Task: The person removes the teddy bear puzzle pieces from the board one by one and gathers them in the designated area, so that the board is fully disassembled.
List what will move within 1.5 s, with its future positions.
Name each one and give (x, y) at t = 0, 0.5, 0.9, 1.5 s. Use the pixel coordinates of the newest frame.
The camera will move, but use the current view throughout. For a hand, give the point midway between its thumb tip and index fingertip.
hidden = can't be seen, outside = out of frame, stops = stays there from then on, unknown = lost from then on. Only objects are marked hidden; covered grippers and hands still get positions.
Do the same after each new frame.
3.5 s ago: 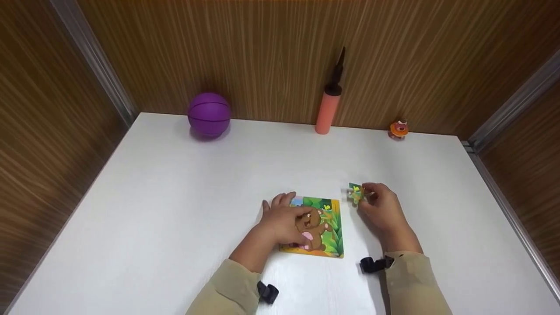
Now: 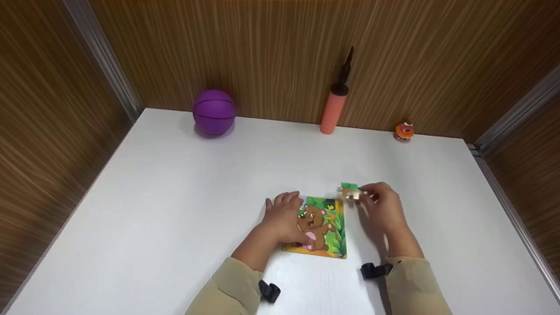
puzzle edge piece with bear's head top and green foliage: (350, 192) (382, 189) (383, 195) (382, 195)
right hand: (367, 190) (398, 189) (400, 193) (399, 194)

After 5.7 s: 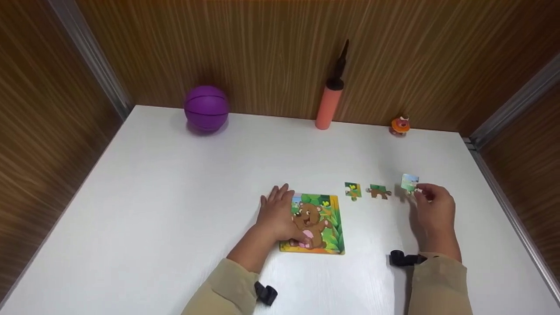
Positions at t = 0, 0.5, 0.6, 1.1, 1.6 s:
puzzle corner piece with blue sky: (409, 183) (407, 192) stops
right hand: (422, 187) (421, 194) (420, 194) (419, 194) (363, 195)

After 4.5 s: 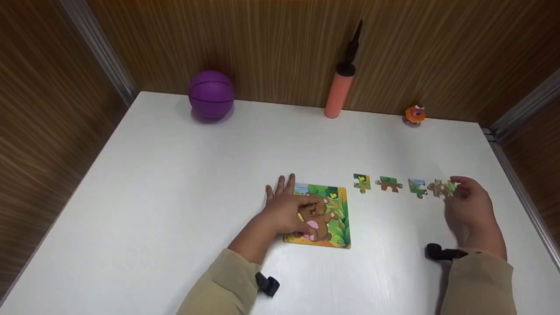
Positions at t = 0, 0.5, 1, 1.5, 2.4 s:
right hand: (456, 186) (458, 185) (428, 168) (327, 209) (327, 210)

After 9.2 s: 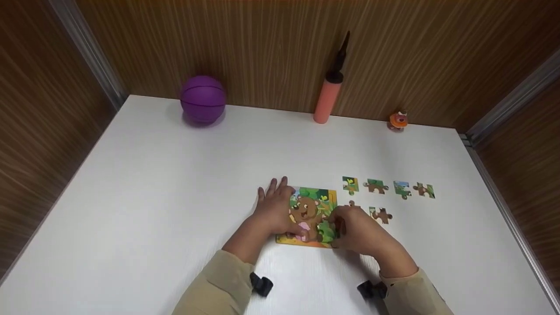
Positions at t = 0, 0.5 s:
puzzle corner piece with green leaves: (326, 230) (349, 216)
right hand: (335, 233) (358, 216)

